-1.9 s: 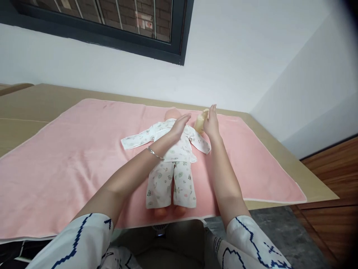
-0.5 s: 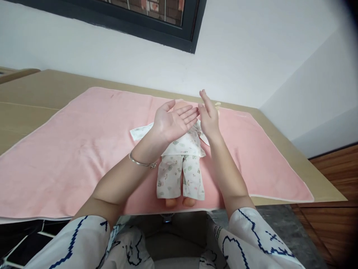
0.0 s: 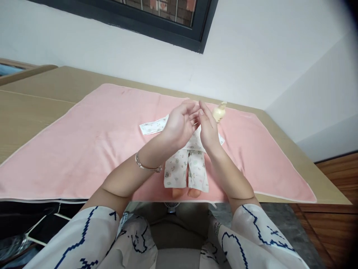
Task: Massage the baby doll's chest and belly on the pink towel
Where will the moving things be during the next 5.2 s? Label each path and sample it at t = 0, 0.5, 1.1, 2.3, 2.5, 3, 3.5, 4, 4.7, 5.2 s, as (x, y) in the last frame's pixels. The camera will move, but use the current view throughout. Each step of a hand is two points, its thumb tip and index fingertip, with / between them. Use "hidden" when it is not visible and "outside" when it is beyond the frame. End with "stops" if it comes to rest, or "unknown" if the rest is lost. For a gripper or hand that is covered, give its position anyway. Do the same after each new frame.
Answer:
left hand: (194, 103)/(202, 99) (193, 105)/(193, 92) (197, 102)/(203, 90) (193, 106)/(199, 105) (192, 108)/(194, 98) (200, 114)/(209, 105) unknown
right hand: (201, 109)/(199, 96) (193, 126)/(185, 106) (201, 125)/(198, 98) (197, 117)/(191, 103) (195, 117)/(188, 103) (206, 111)/(202, 98) (209, 110)/(203, 97) (199, 111)/(190, 105) (186, 122)/(183, 115) (184, 124)/(182, 117)

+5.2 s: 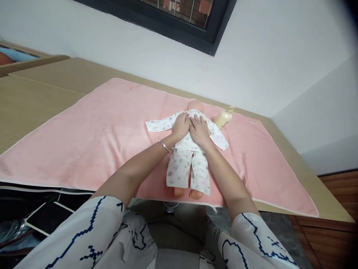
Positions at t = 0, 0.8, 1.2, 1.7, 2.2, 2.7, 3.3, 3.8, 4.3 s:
left hand: (187, 117)/(191, 116) (188, 118)/(192, 116) (187, 118)/(191, 116) (191, 119)/(189, 114) (195, 123)/(192, 118) (191, 119)/(190, 118) stops
right hand: (191, 124)/(189, 117) (194, 123)/(197, 117) (196, 120)/(198, 114) (196, 121)/(200, 116) (198, 122)/(199, 115) (196, 122)/(195, 117) (197, 121)/(194, 117) (198, 120)/(197, 115) (197, 123)/(195, 121)

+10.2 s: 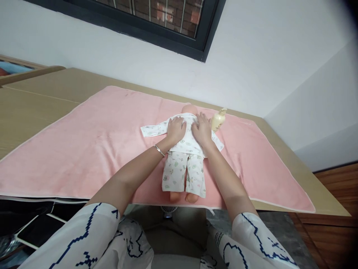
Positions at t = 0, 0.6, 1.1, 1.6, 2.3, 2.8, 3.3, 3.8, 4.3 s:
baby doll in white patterned pajamas: (186, 150) (186, 149) (186, 149) (185, 150) (185, 149) (185, 150) (185, 150) (186, 148) (218, 140)
right hand: (194, 122)/(195, 114) (188, 124)/(188, 117) (190, 126)/(189, 120) (191, 125)/(189, 120) (191, 125)/(189, 120) (191, 125)/(189, 120) (191, 125)/(190, 120) (191, 125)/(190, 118) (218, 117)/(222, 105)

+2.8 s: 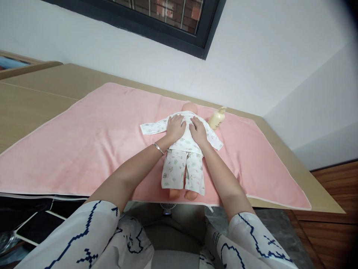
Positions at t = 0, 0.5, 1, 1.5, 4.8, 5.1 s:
baby doll in white patterned pajamas: (185, 148) (185, 148) (186, 147) (178, 167) stops
right hand: (190, 124)/(189, 119) (190, 124)/(189, 119) (191, 124)/(190, 117) (218, 117)/(222, 104) (220, 149)/(228, 114) (213, 132)/(203, 119)

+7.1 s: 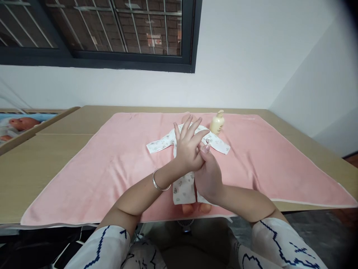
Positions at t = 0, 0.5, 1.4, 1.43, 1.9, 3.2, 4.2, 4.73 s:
baby doll in white patterned pajamas: (186, 178) (186, 178) (186, 178) (186, 178) (186, 178) (193, 159) stops

